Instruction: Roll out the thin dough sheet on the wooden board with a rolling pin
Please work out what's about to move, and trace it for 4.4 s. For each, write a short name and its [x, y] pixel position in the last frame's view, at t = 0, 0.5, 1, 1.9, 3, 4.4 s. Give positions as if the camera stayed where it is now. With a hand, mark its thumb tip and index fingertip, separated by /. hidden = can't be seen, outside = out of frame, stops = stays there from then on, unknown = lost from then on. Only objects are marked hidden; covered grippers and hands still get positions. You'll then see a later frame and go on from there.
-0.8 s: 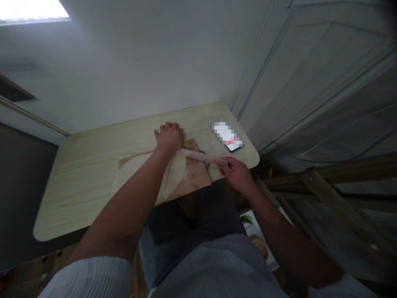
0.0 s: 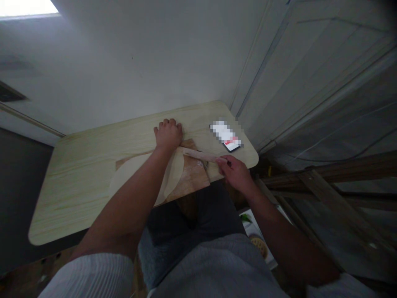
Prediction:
wooden rolling pin: [197, 154] [197, 153] [197, 152] [197, 152] [181, 185] [207, 171]
left hand: [178, 124]/[176, 125] [179, 121]/[177, 122] [180, 120]/[178, 121] [181, 115]/[179, 118] [156, 183]/[152, 166] [182, 181]/[178, 174]
right hand: [218, 159]/[217, 163] [219, 159]/[218, 162] [220, 159]/[218, 162] [220, 158]/[219, 163] [202, 198]/[205, 192] [219, 189]/[219, 190]

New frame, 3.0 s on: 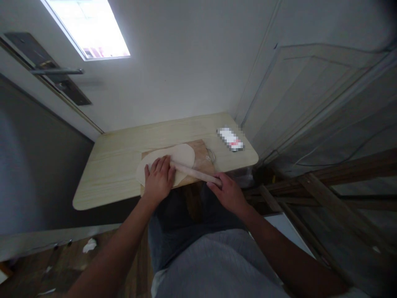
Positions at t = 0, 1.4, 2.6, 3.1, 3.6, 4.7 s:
wooden rolling pin: [192, 172] [214, 163] [215, 161] [210, 148] [199, 146] [201, 145]
thin dough sheet: [166, 164] [167, 163] [166, 164] [166, 164] [165, 164] [173, 166]
left hand: [174, 168]/[170, 157] [194, 169]/[191, 165] [196, 168]/[198, 164] [197, 165]/[194, 165] [196, 163]/[195, 161] [200, 169]/[200, 167]
right hand: [209, 184]/[212, 181] [224, 176]/[223, 180] [223, 173]/[223, 177] [219, 157]/[221, 162] [208, 156]/[211, 157] [209, 155]/[212, 158]

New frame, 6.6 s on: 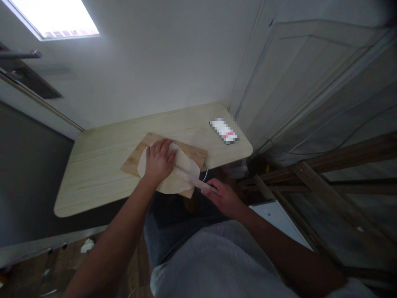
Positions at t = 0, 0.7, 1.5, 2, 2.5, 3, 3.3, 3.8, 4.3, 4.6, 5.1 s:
wooden rolling pin: [187, 176] [193, 171] [194, 170] [192, 176] [193, 179] [199, 173] [198, 175] [199, 175] [205, 172] stops
left hand: [173, 150]/[171, 142] [185, 141]/[186, 135] [187, 139]/[187, 136] [182, 144]/[182, 140] [187, 146]/[186, 140] [198, 138]/[197, 134] [196, 140]/[195, 137] [190, 141]/[191, 140] [189, 145]/[189, 139] [194, 142]/[193, 137] [193, 141]/[193, 138]
right hand: [203, 190]/[205, 191] [206, 185]/[211, 190] [208, 183]/[211, 188] [203, 191]/[205, 191] [202, 195]/[206, 200] [208, 187]/[211, 191] [206, 192]/[211, 196] [213, 192]/[215, 196] [220, 185]/[221, 188] stops

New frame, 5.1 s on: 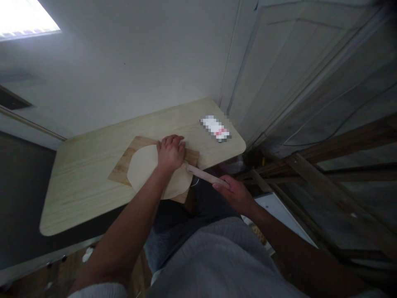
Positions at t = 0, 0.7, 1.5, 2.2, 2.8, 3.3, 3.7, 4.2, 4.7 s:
wooden rolling pin: [200, 173] [200, 174] [203, 173] [205, 171] [207, 155] [198, 160] [184, 175] [184, 174] [189, 172]
left hand: [184, 143]/[184, 139] [184, 144]/[186, 140] [189, 141]/[190, 137] [192, 139]/[190, 138] [181, 136]/[177, 128] [186, 193]/[190, 174] [176, 203]/[179, 183] [160, 158]/[160, 150] [171, 149]/[172, 140]
right hand: [215, 185]/[216, 188] [213, 187]/[215, 188] [214, 183]/[215, 184] [216, 179]/[217, 183] [218, 169]/[220, 174] [209, 174]/[212, 177] [199, 187]/[202, 187] [200, 185]/[204, 185] [204, 183]/[208, 182]

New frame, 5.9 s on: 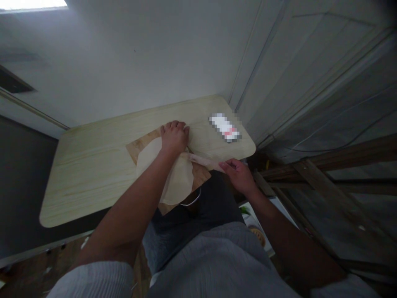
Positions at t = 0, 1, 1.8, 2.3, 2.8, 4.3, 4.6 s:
wooden rolling pin: [202, 161] [202, 156] [202, 155] [203, 151] [203, 157] [212, 166] [213, 167]
left hand: [187, 128]/[186, 127] [188, 123]/[185, 125] [184, 134]/[183, 126] [188, 129]/[188, 127] [183, 143]/[182, 134] [191, 142]/[189, 135] [193, 144]/[192, 136]
right hand: [220, 163]/[222, 169] [223, 157]/[225, 164] [222, 162]/[223, 163] [224, 154]/[225, 160] [221, 163]/[225, 163] [234, 157]/[235, 163] [234, 159]/[235, 165]

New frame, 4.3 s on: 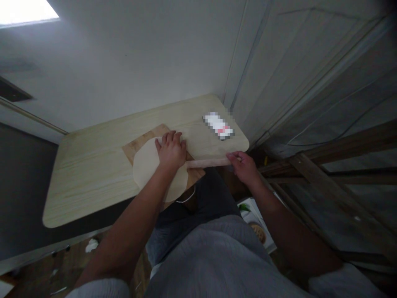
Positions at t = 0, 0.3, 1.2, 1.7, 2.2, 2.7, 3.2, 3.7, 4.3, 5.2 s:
wooden rolling pin: [207, 163] [207, 164] [209, 185] [216, 177] [181, 173] [176, 179] [174, 176] [176, 176] [180, 170] [182, 169]
left hand: [184, 141]/[183, 134] [187, 143]/[186, 136] [190, 178]/[186, 164] [186, 204]/[178, 180] [153, 211]/[158, 198] [142, 209]/[144, 197] [153, 150]/[154, 140] [156, 149]/[156, 138] [162, 141]/[161, 133] [160, 142]/[160, 135]
right hand: [227, 154]/[229, 159] [227, 155]/[229, 162] [229, 181]/[231, 184] [230, 191]/[238, 195] [196, 184]/[207, 187] [190, 188]/[201, 193] [189, 187]/[198, 189] [193, 184]/[198, 188] [196, 173]/[201, 178] [201, 177]/[203, 173]

